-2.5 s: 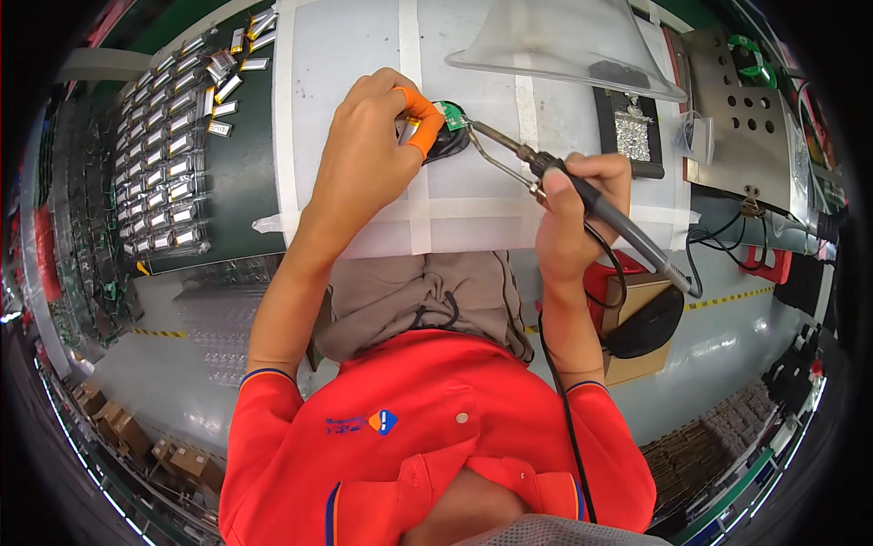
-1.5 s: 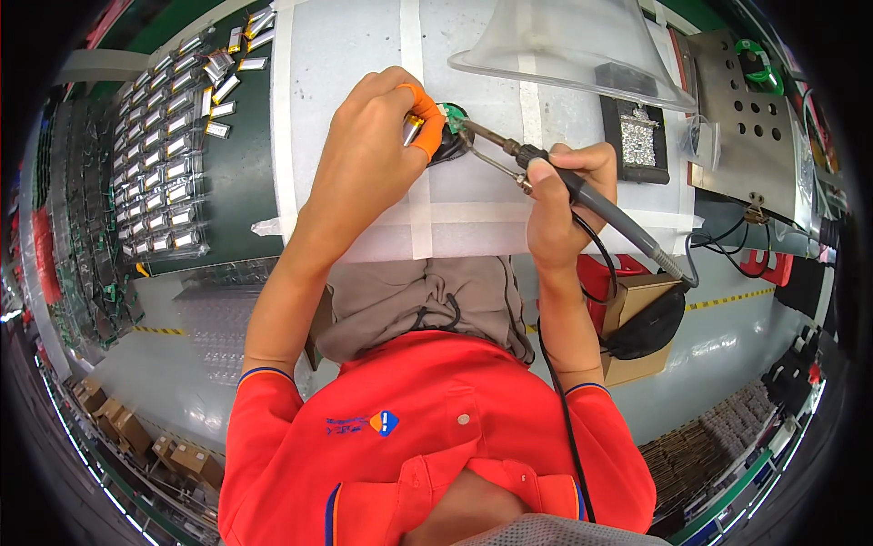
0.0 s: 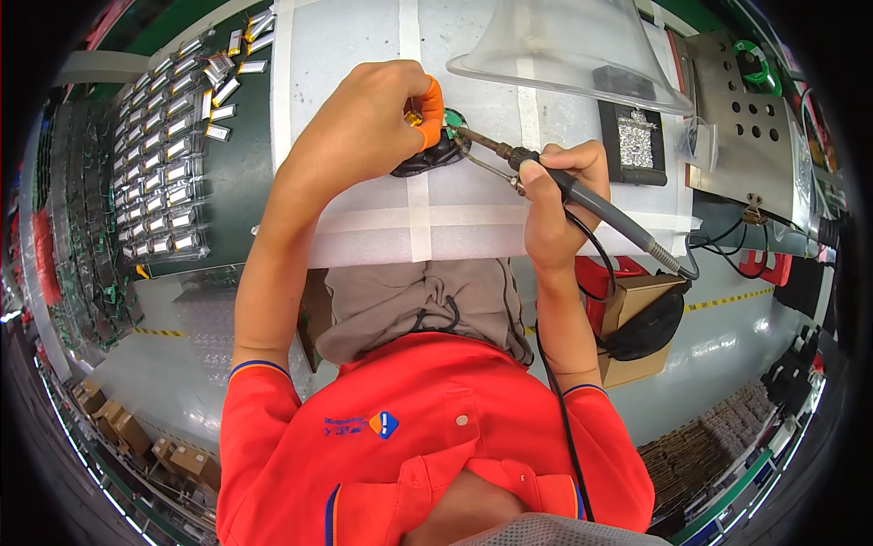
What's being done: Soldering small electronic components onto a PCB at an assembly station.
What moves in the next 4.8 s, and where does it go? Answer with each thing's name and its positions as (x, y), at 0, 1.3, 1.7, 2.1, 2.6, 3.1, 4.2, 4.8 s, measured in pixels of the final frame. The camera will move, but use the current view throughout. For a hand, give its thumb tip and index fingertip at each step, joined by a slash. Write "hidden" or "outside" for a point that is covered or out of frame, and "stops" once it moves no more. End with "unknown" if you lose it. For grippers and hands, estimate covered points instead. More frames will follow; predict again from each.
soldering iron with solder feed tube: (573, 188) (585, 188) (590, 184) (596, 192) (584, 184) (584, 193) (601, 171) (597, 178)
black oval housing with green PCB: (430, 143) (425, 145) (291, 80) outside hidden hidden hidden hidden
black oval housing with green PCB: hidden hidden hidden hidden hidden outside (416, 137) (433, 135)
small silver battery with yellow tape: (412, 119) (399, 117) (273, 91) outside hidden hidden hidden hidden
left hand: (423, 120)/(420, 115) (411, 120)/(410, 115) (286, 66)/(286, 69) outside outside outside (404, 143)/(397, 100) (250, 75)/(230, 72)
right hand: (526, 164)/(553, 165) (560, 165)/(585, 170) (572, 163)/(594, 166) (573, 169)/(593, 176) (571, 165)/(591, 172) (573, 184)/(591, 188) (597, 151)/(604, 160) (587, 152)/(597, 156)

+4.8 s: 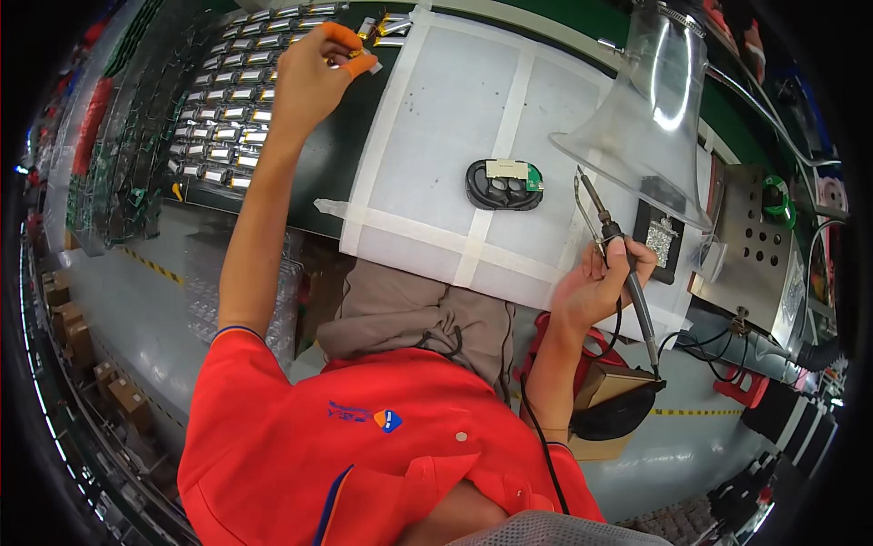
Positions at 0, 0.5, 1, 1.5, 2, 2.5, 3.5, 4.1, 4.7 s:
soldering iron with solder feed tube: (623, 263) (584, 237) (581, 230) (604, 252) (608, 263) stops
small silver battery with yellow tape: (364, 60) (399, 89) (439, 125) (480, 167) (491, 169) (498, 173) (498, 177) (497, 173) (498, 163)
left hand: (375, 63)/(358, 51) (493, 200)/(490, 198) (520, 224)/(516, 217) (496, 168)/(496, 161) (504, 166)/(506, 161) (514, 174)/(516, 166) (519, 178)/(519, 171) (511, 177)/(513, 169) (513, 170)/(508, 162)
right hand: (623, 241)/(629, 247) (557, 234)/(581, 214) (535, 230)/(573, 198) (584, 228)/(597, 228) (591, 240)/(605, 248) (599, 244)/(613, 252) stops

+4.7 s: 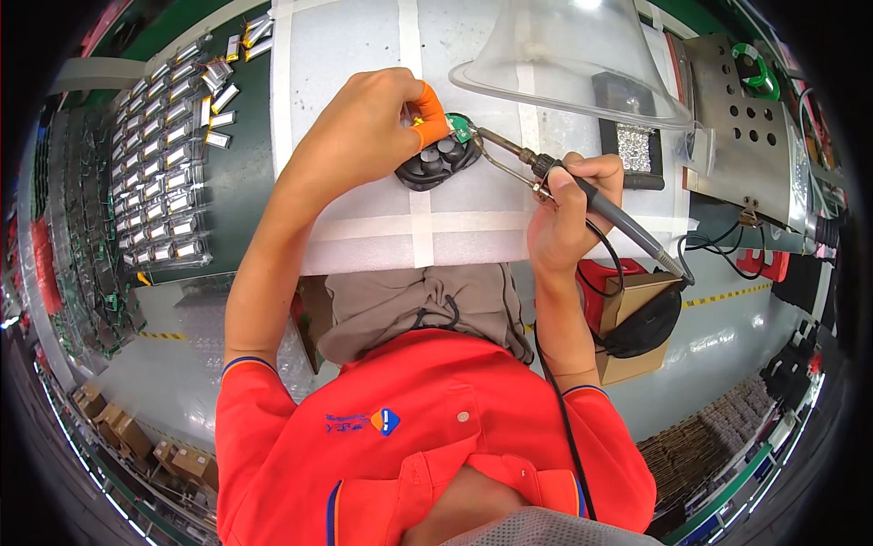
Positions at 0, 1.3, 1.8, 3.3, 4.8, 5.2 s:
soldering iron with solder feed tube: (580, 190) (670, 239) (584, 210) (581, 191) (602, 202) (599, 202)
black oval housing with green PCB: (438, 153) (443, 152) (449, 151) (442, 154) outside outside
left hand: (432, 124)/(425, 116) (429, 129)/(431, 122) (433, 127)/(436, 126) (429, 125)/(433, 119) outside outside
right hand: (556, 173)/(578, 172) (691, 247)/(683, 236) (566, 189)/(587, 195) (556, 169)/(580, 173) (580, 172)/(595, 180) (583, 187)/(602, 174)

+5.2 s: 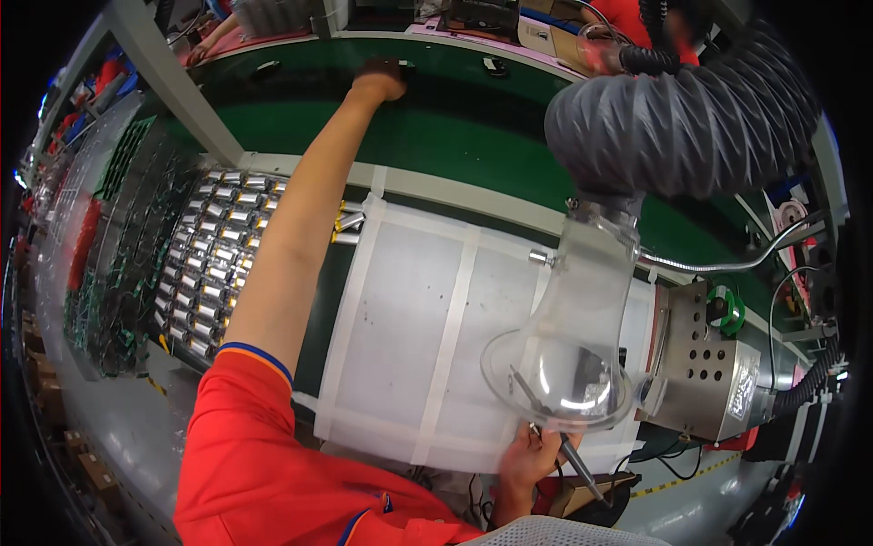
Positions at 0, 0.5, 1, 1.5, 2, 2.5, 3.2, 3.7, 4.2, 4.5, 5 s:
soldering iron with solder feed tube: (559, 437) (561, 437) (562, 431) (567, 433) (564, 432) (552, 434) (512, 413) (511, 412) (518, 414) (547, 427) (548, 432)
black oval housing with green PCB: (402, 70) (419, 78) (394, 200) (460, 372) (460, 372) (460, 372) (460, 372) (460, 372) (460, 372) (460, 372) (470, 368)
small silver battery with yellow tape: (306, 267) (306, 267) (306, 267) (306, 267) (313, 258) (395, 356) (453, 411) (451, 413) (439, 405) (430, 393) (432, 384)
left hand: (400, 84)/(393, 68) (421, 83)/(417, 70) (381, 215)/(395, 171) (423, 375)/(441, 341) (315, 259)/(325, 244) (401, 358)/(411, 343) (457, 426)/(460, 407) (456, 419)/(455, 408) (453, 411)/(445, 402) (443, 392)/(436, 385) (445, 379)/(440, 377)
right hand: (549, 426)/(567, 415) (550, 428)/(571, 416) (563, 417)/(566, 425) (570, 418)/(571, 424) (563, 416)/(566, 419) (549, 419)/(559, 419) (470, 416)/(500, 387) (472, 415)/(500, 388) (478, 415)/(507, 389) (528, 411)/(540, 405) (536, 415)/(551, 411)

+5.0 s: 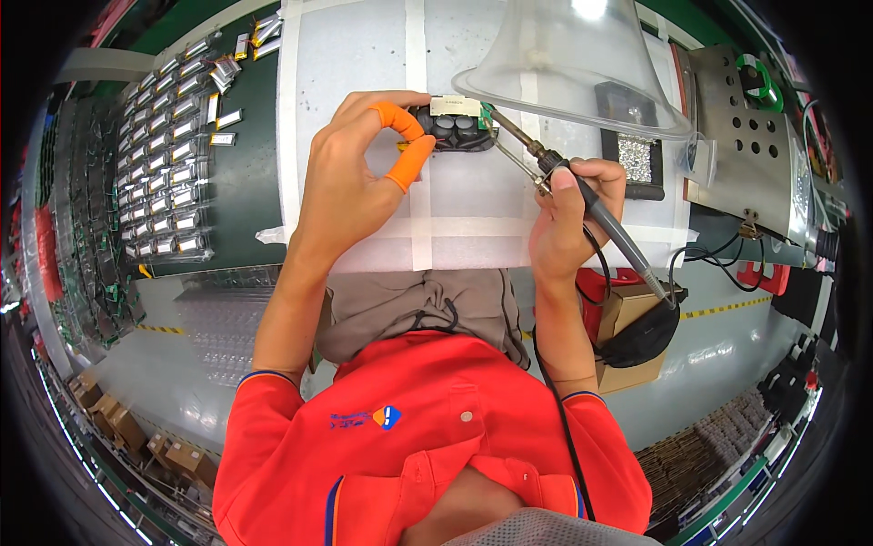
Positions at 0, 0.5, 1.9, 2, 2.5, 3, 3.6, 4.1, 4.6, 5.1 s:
soldering iron with solder feed tube: (582, 194) (601, 206) (595, 203) (591, 198) (582, 188) (593, 195) (588, 192) (585, 190) (583, 187) (594, 193)
small silver battery with yellow tape: (402, 146) hidden (440, 118) (441, 117) (439, 119) (443, 116) (441, 113) (437, 118) (438, 115) hidden
left hand: (421, 139)/(413, 136) (397, 126)/(394, 121) (463, 120)/(459, 108) (462, 119)/(462, 104) (457, 118)/(459, 102) (461, 116)/(454, 103) (459, 110)/(452, 99) (455, 116)/(452, 106) (458, 113)/(446, 108) (440, 106)/(433, 106)
right hand: (560, 169)/(579, 165) (595, 192)/(610, 192) (579, 176)/(594, 181) (574, 172)/(590, 176) (552, 160)/(575, 167) (569, 165)/(589, 172) (560, 165)/(580, 170) (561, 166)/(581, 170) (554, 160)/(577, 168) (573, 164)/(593, 171)

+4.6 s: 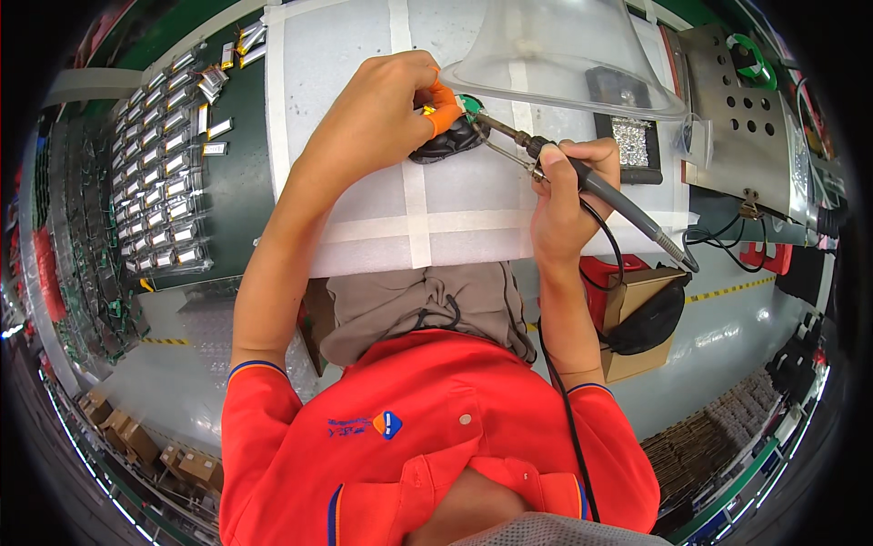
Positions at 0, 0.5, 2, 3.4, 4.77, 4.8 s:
soldering iron with solder feed tube: (578, 175) (590, 180) (577, 185) (599, 192) (619, 182) (618, 184)
black oval housing with green PCB: (447, 130) (431, 128) (433, 158) (291, 22) hidden hidden
black oval housing with green PCB: hidden hidden hidden hidden (363, 85) (391, 105)
small silver battery with yellow tape: (426, 111) hidden (405, 141) (262, 36) hidden hidden
left hand: (447, 108)/(434, 103) (428, 101)/(421, 102) (430, 135)/(422, 129) (254, 15)/(256, 18) (368, 122)/(342, 66) (385, 133)/(357, 76)
right hand: (548, 149)/(571, 155) (567, 152)/(587, 158) (545, 165)/(566, 166) (577, 165)/(595, 173) (621, 167)/(616, 181) (622, 166)/(618, 179)

